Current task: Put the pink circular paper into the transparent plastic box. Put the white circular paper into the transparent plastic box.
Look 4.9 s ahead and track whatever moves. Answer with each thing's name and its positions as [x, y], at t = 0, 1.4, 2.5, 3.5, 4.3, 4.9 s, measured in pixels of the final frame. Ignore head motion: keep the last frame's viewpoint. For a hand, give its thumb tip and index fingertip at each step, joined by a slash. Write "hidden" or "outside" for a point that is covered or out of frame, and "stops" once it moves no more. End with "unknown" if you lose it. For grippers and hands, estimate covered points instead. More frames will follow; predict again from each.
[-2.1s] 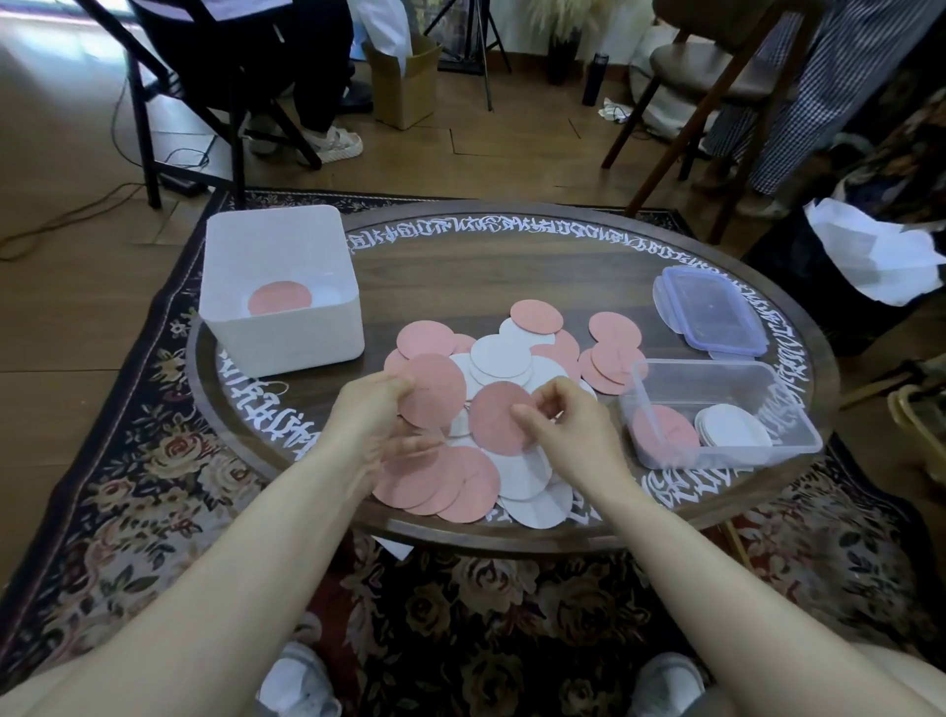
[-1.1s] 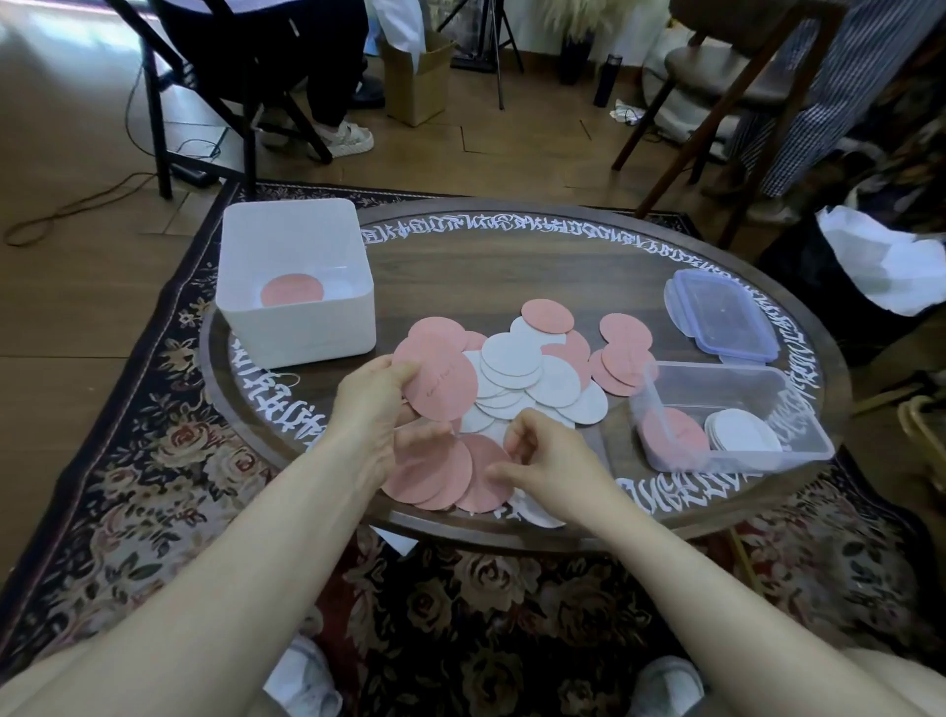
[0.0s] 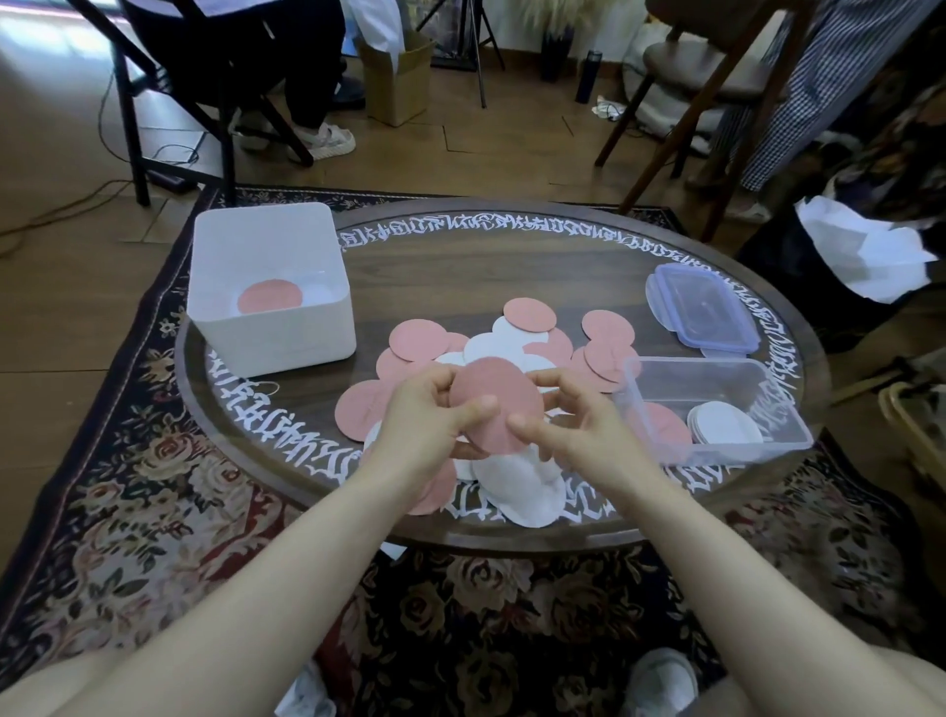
stack of pink paper circles: [495, 404] [681, 361] [659, 421] stops
stack of white paper circles: hidden [405, 428] [405, 428] [419, 431] [468, 372] [446, 379]
left hand: [494, 399]/[491, 382] [612, 437]/[607, 382] [594, 482]/[625, 413] [407, 453]/[393, 418] [467, 367]/[464, 370] [415, 357]/[427, 361]
right hand: [511, 420]/[517, 396] [697, 364]/[712, 345] [680, 383]/[677, 377] [505, 474]/[539, 430] [551, 412]/[548, 398] [541, 449]/[557, 425]

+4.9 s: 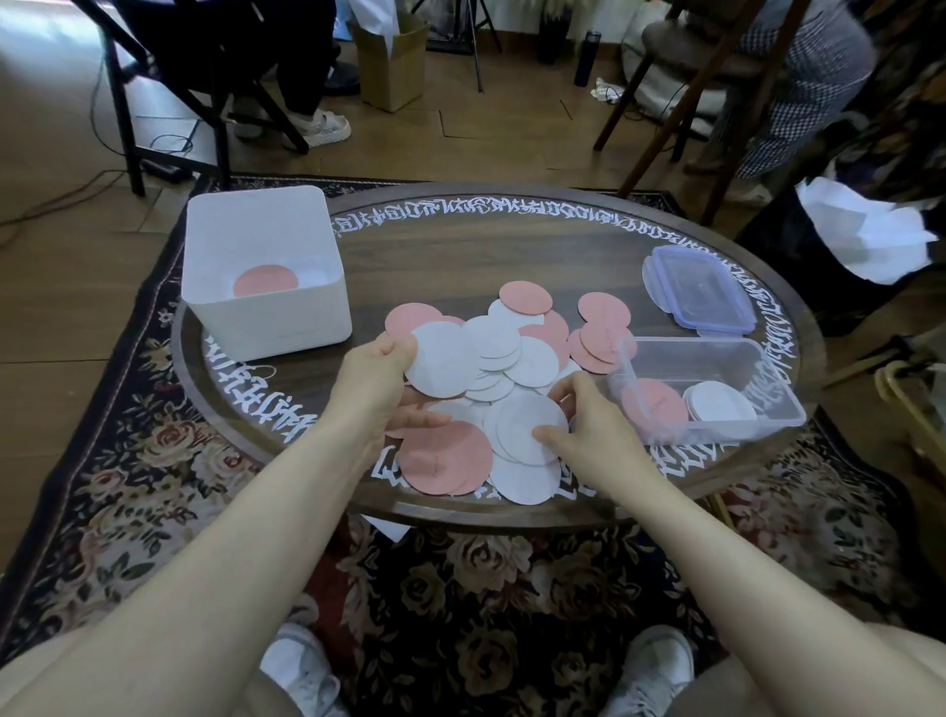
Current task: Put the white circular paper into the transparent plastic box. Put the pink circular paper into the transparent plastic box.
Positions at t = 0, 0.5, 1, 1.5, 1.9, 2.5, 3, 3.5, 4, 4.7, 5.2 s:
stack of white paper circles: [442, 359] [501, 381] [463, 367] [462, 369] [511, 391] [531, 422] [534, 423] [685, 351] [723, 400] [714, 401] [726, 405]
stack of pink paper circles: [440, 458] [440, 458] [440, 458] [440, 458] [440, 458] [440, 458] [440, 458] [440, 458] [440, 458] [440, 458] [474, 457]
left hand: [411, 338]/[423, 342] [466, 352]/[484, 369] [455, 359]/[454, 361] [453, 358]/[452, 346] [494, 366]/[496, 370] [525, 417]/[519, 415] [519, 422]/[516, 422] [619, 436]/[615, 365] [623, 471]/[663, 410] [612, 470]/[659, 409] [450, 428]/[452, 396]
right hand: [537, 429]/[553, 405] [537, 385]/[540, 388] [518, 430]/[535, 400] [541, 414]/[543, 391] [554, 391]/[552, 382] [548, 434]/[552, 429] [551, 435]/[554, 425] [702, 340]/[716, 330] [758, 383]/[754, 376] [754, 381]/[744, 379] [543, 419]/[540, 408]

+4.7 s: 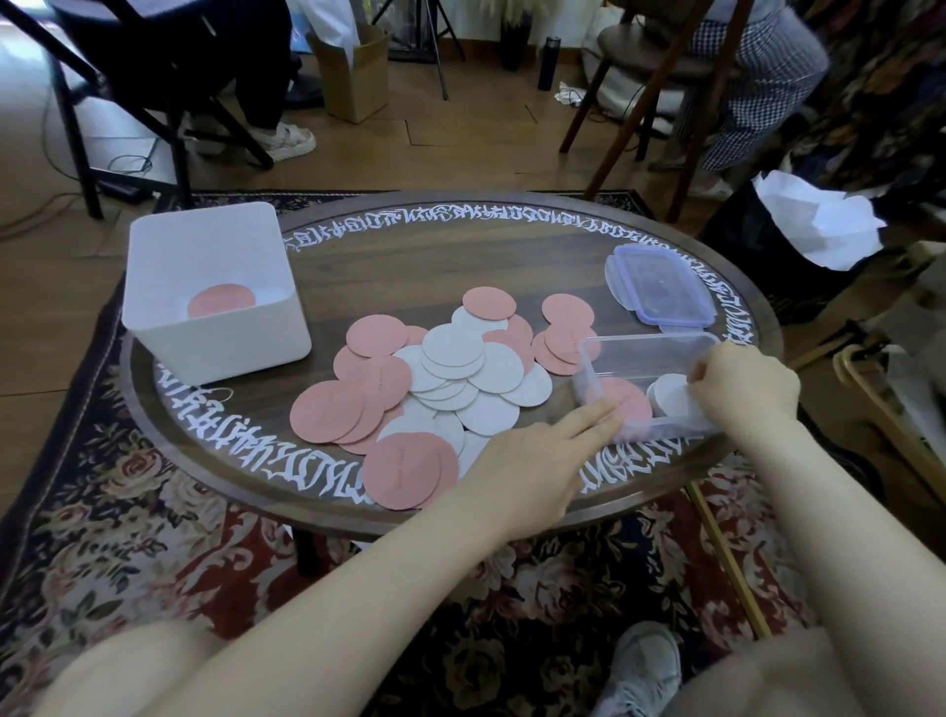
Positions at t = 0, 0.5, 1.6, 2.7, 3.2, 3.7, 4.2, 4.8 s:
stack of pink paper circles: [402, 470] [419, 472] [440, 447] [469, 387] [484, 407] [483, 417] [482, 414] [459, 417]
left hand: [576, 472]/[619, 408] [413, 441]/[415, 407] [431, 432]/[421, 424] [437, 368]/[448, 378] [381, 376]/[377, 361] [342, 421]/[294, 379] [352, 365]/[344, 373] [445, 411]/[434, 401]
right hand: [713, 374]/[704, 372] [505, 425]/[501, 414] [480, 477]/[491, 456] [511, 397]/[515, 387] [505, 410]/[514, 415] [503, 419]/[508, 422] [501, 416]/[507, 420] [494, 416]/[486, 417]

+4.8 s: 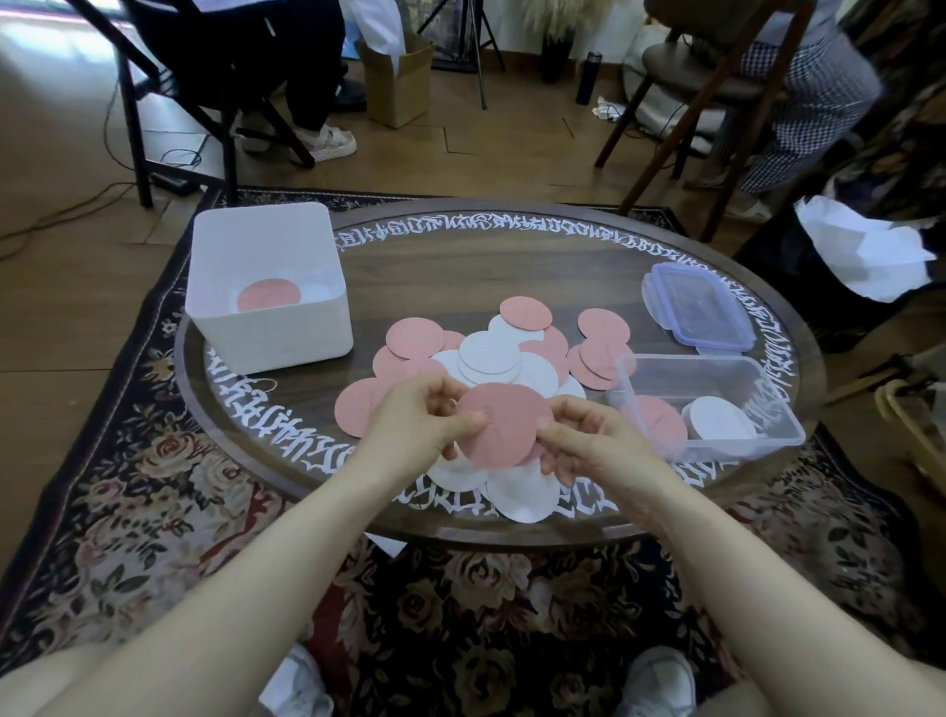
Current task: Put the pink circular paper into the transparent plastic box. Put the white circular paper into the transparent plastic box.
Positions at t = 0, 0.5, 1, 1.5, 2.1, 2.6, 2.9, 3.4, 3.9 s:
stack of pink paper circles: [501, 424] [532, 467] [537, 471] [660, 364] [663, 413] [661, 419] stops
stack of white paper circles: [523, 491] [523, 491] [523, 491] [523, 491] [523, 491] [523, 491] [524, 483] [533, 468] [512, 424]
left hand: [484, 417]/[474, 407] [517, 474]/[518, 464] [525, 475]/[518, 470] [527, 455]/[527, 416] [514, 494]/[528, 440] [463, 425]/[479, 397] [439, 439]/[441, 393] [460, 422]/[470, 395] [495, 420]/[494, 409]
right hand: [532, 426]/[524, 426] [549, 477]/[549, 464] [553, 487]/[547, 478] [673, 372]/[689, 358] [672, 415]/[672, 405] [573, 426]/[577, 411] [509, 512]/[537, 452] [553, 469]/[549, 450] [537, 441]/[537, 429]

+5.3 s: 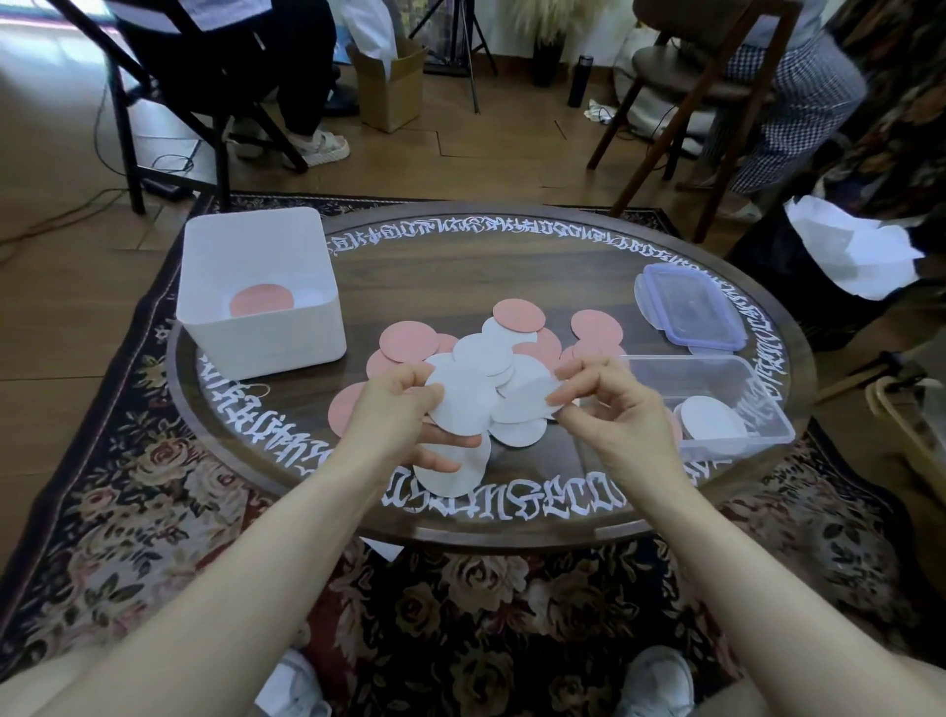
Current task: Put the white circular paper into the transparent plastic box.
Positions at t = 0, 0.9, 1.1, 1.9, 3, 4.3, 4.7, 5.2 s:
stack of white paper circles: [461, 398] [425, 366] [429, 371] [454, 384] [507, 423] [523, 456] [525, 410] [558, 401]
left hand: [439, 390]/[456, 386] [421, 373]/[416, 357] [414, 370]/[415, 363] [430, 380]/[439, 377] [486, 419]/[492, 416] [513, 458]/[517, 458] [513, 412]/[508, 414] [547, 413]/[545, 401]
right hand: [547, 412]/[552, 407] [489, 492]/[462, 480] [498, 486]/[478, 484] [511, 519]/[525, 447] [533, 416]/[545, 421] [536, 468]/[549, 463] [552, 418]/[563, 408] [587, 404]/[598, 388]

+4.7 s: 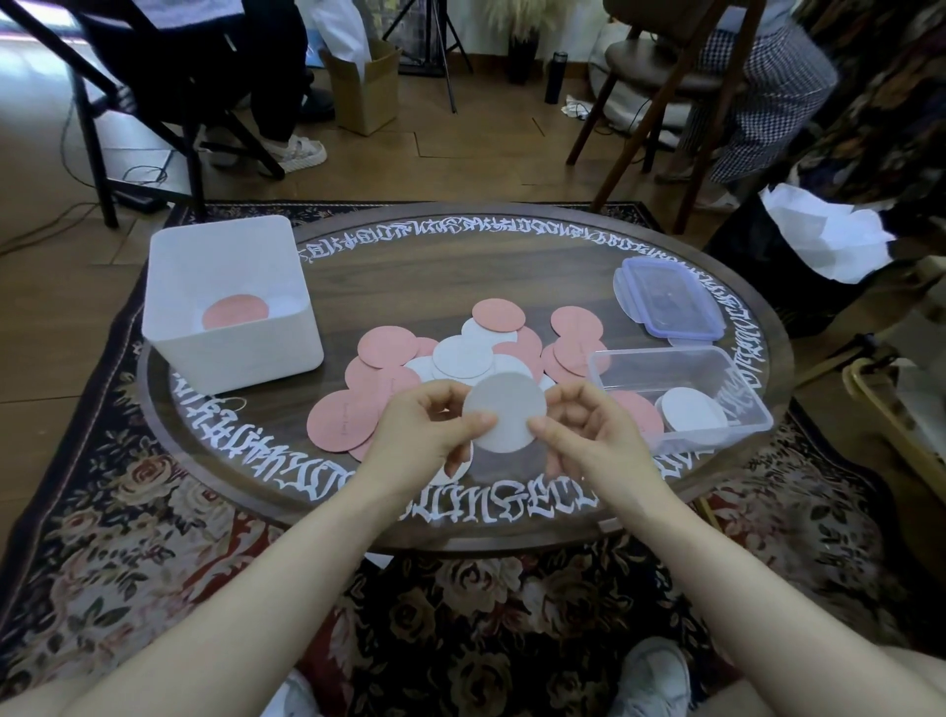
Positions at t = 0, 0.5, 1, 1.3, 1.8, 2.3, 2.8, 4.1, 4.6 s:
stack of white paper circles: [504, 411] [536, 400] [717, 390] [703, 402] [690, 407] stops
white paper circle: [503, 424] [503, 424] [503, 424] [503, 424] [503, 424] [503, 424] [503, 424] [479, 425] [497, 462]
left hand: [491, 414]/[485, 416] [524, 413]/[522, 401] [500, 541]/[519, 504] [502, 543]/[516, 506] [494, 538]/[511, 503] [472, 430]/[478, 405] [431, 432]/[398, 353] [451, 412]/[430, 345] [477, 503]/[467, 418]
right hand: [531, 418]/[541, 407] [565, 402]/[574, 386] [743, 385]/[750, 375] [735, 392]/[731, 383] [724, 399]/[717, 391] [636, 352]/[628, 341] [515, 309]/[556, 298] [478, 479]/[492, 396] [507, 498]/[504, 422]

